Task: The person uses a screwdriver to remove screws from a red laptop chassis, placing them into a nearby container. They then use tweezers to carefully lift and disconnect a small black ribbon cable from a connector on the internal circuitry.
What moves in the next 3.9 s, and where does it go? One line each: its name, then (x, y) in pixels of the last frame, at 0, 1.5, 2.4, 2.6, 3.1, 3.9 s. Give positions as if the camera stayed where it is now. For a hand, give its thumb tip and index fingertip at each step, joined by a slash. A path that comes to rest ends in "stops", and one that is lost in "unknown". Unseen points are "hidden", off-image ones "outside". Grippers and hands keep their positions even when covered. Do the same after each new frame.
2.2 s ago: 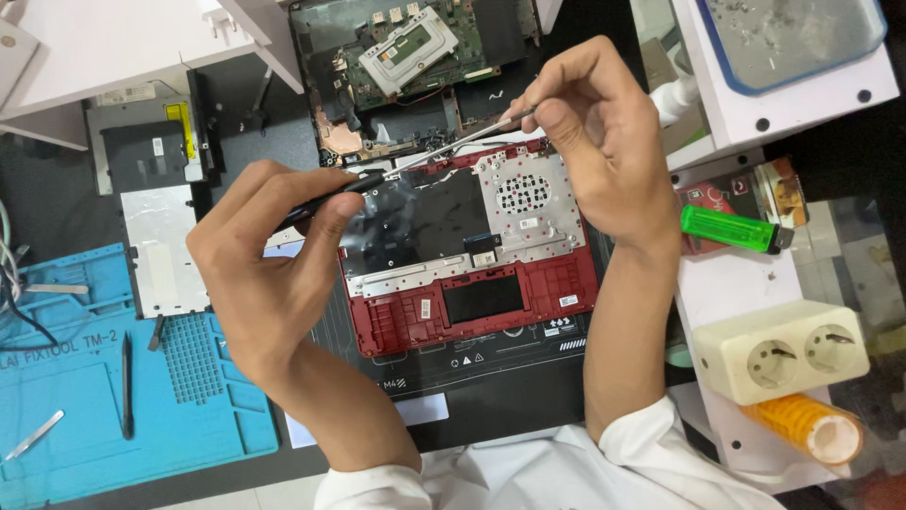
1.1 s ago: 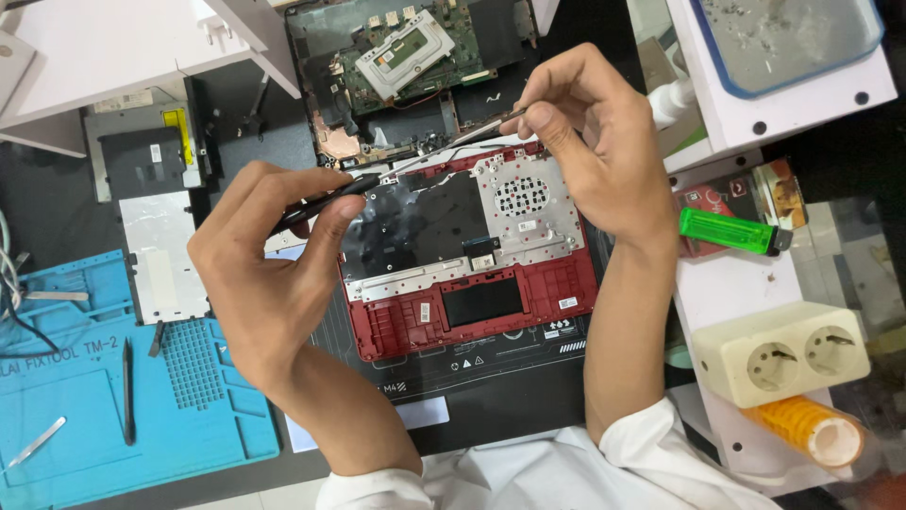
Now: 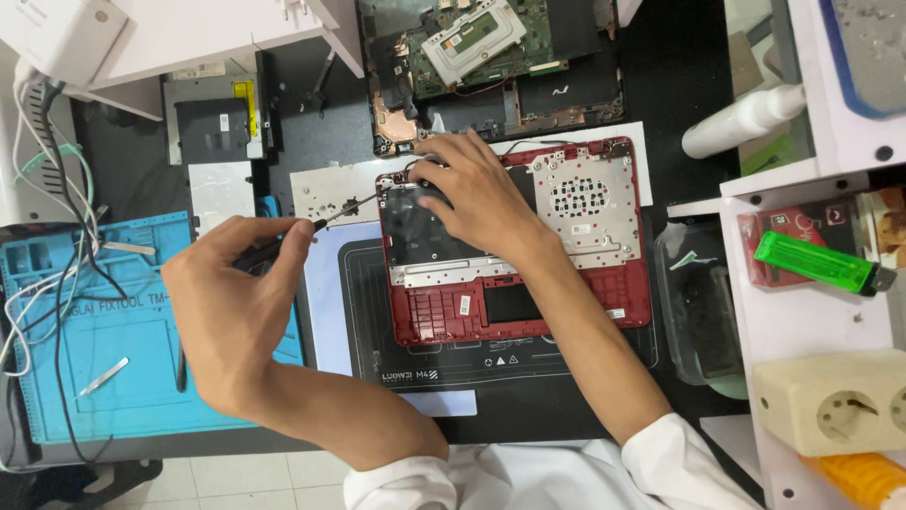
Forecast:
black-handled screwdriver: (317, 225) hidden hidden hidden (361, 166) (341, 166)
left hand: (303, 228)/(290, 225) (341, 183)/(341, 163) (370, 175)/(344, 153) (345, 177)/(352, 156) (323, 165)/(329, 156) (328, 171)/(315, 160)
right hand: (422, 204)/(416, 181) (407, 195)/(414, 172) (410, 196)/(417, 174) (409, 196)/(415, 172) stops

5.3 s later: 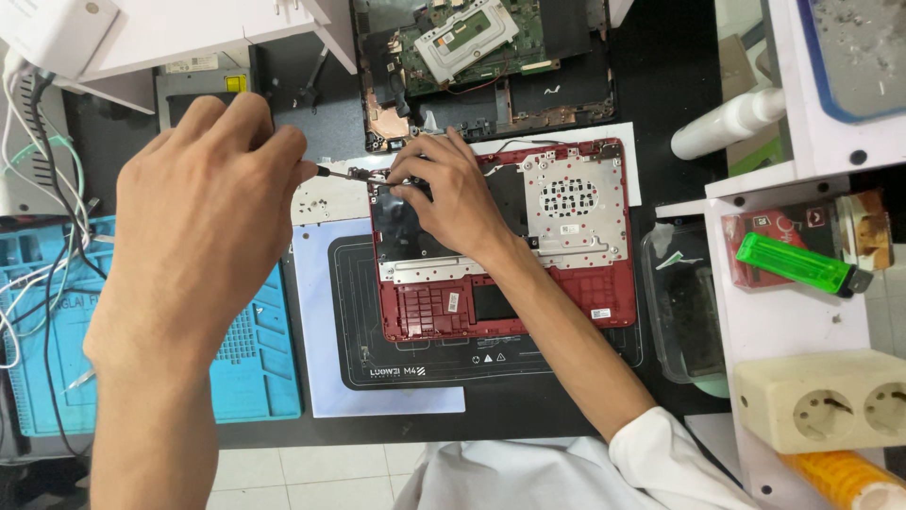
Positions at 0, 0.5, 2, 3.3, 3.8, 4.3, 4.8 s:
black-handled screwdriver: (321, 171) (313, 177) (332, 185) (336, 178) (347, 182) (336, 183) (313, 171)
left hand: (303, 166)/(281, 163) (289, 170)/(260, 179) (322, 189)/(303, 179) (307, 179)/(310, 168) (317, 187)/(324, 174) (301, 189)/(302, 185) (289, 171)/(289, 158)
right hand: (398, 191)/(396, 187) (390, 192)/(392, 186) (394, 213)/(403, 203) stops

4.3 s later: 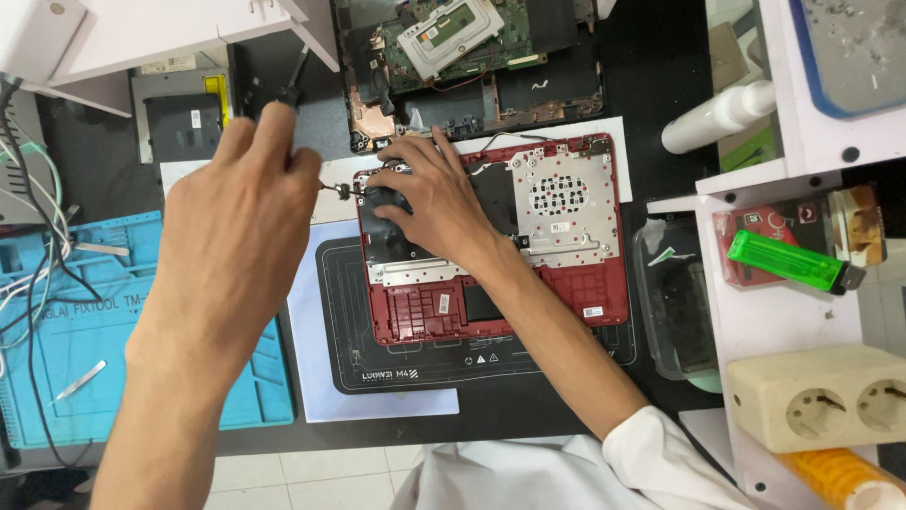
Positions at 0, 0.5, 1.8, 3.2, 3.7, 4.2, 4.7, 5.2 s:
black-handled screwdriver: (323, 186) (299, 174) (295, 162) (317, 168) (308, 159) (298, 159) (302, 158) (311, 163)
left hand: (287, 192)/(288, 188) (273, 174)/(273, 161) (275, 158)/(267, 150) (320, 168)/(268, 146) (269, 165)/(279, 154) (276, 156)/(274, 146) (284, 151)/(277, 148) (288, 162)/(294, 154)

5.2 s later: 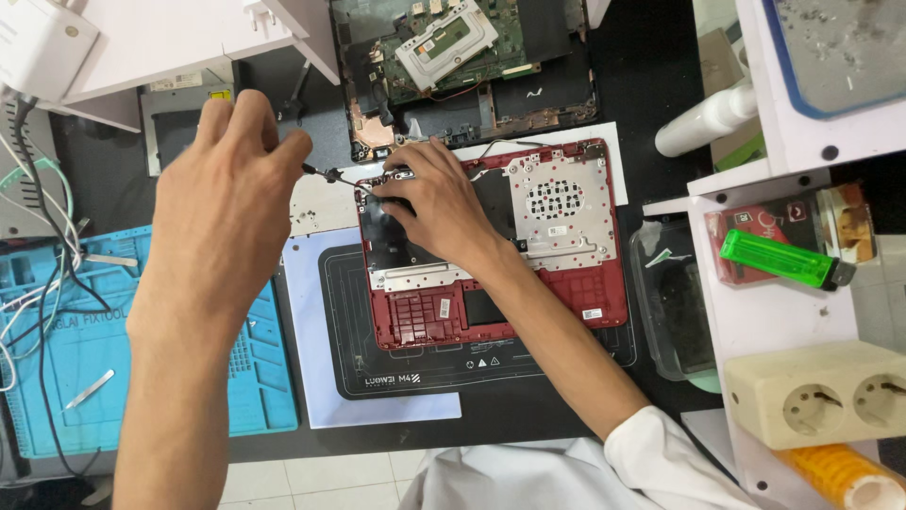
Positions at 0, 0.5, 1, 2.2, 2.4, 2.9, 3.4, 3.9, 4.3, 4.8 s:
black-handled screwdriver: (309, 169) (323, 171) (314, 165) (300, 171) (317, 168) (389, 191) (407, 205) (409, 205) stops
left hand: (286, 168)/(292, 160) (289, 176)/(296, 162) (277, 166)/(290, 152) (276, 168)/(248, 168) (294, 156)/(265, 166) (357, 185)/(344, 195) (389, 208)/(376, 209) (380, 194)/(382, 221) (380, 196)/(381, 224) (384, 201)/(383, 227)
right hand: (390, 210)/(377, 193) (389, 208)/(376, 193) (392, 209)/(370, 202) (400, 187)/(397, 151) (443, 170)/(437, 153) (498, 152)/(497, 134) (487, 176)/(474, 159) (504, 190)/(491, 159) (492, 204)/(487, 161) (483, 211)/(480, 183)

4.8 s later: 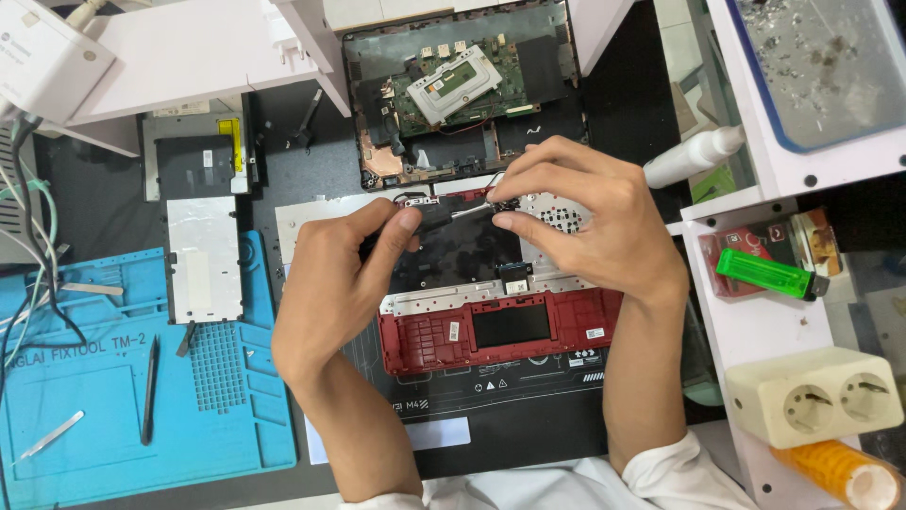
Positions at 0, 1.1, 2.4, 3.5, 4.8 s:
black-handled screwdriver: (437, 220) (437, 221) (418, 214) (415, 213) hidden
left hand: (413, 213)/(405, 238) (418, 219)/(408, 237) (391, 218)/(381, 213) (381, 219)/(372, 215) (598, 128)/(600, 119)
right hand: (502, 221)/(501, 195) (507, 213)/(511, 199) (578, 170)/(595, 164) (571, 153)/(581, 147) (536, 241)/(561, 202)

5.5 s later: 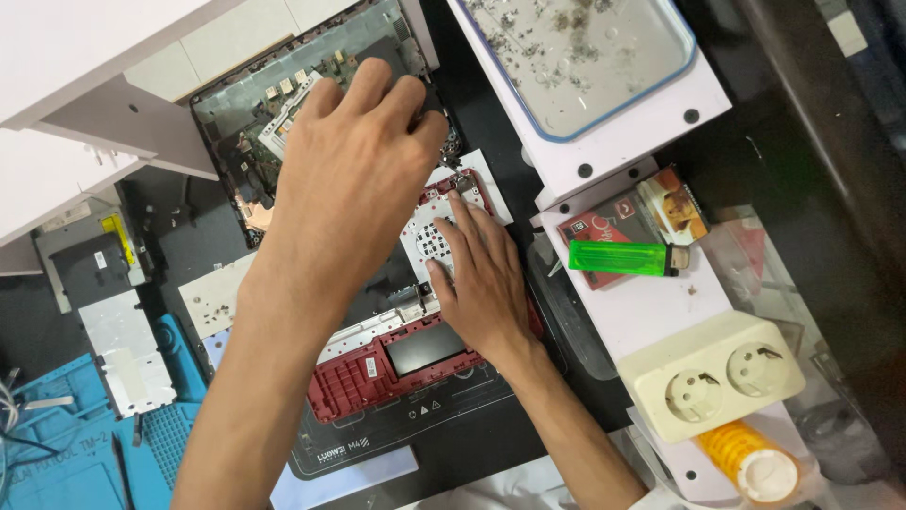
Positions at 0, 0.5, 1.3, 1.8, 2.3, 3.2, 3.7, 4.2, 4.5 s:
black-handled screwdriver: hidden hidden (380, 227) (366, 245) (385, 250) (420, 180) hidden hidden hidden
left hand: (404, 158)/(414, 140) (402, 167)/(404, 162) (357, 231)/(335, 231) (345, 251)/(326, 243) (342, 269)/(352, 253) (399, 165)/(403, 146) (451, 164)/(399, 140) (431, 167)/(397, 137) (416, 170)/(412, 150)
right hand: (430, 265)/(442, 217) (430, 266)/(441, 220) (461, 243)/(463, 234) (449, 255)/(456, 251) (440, 259)/(448, 248) (437, 269)/(441, 237) stops

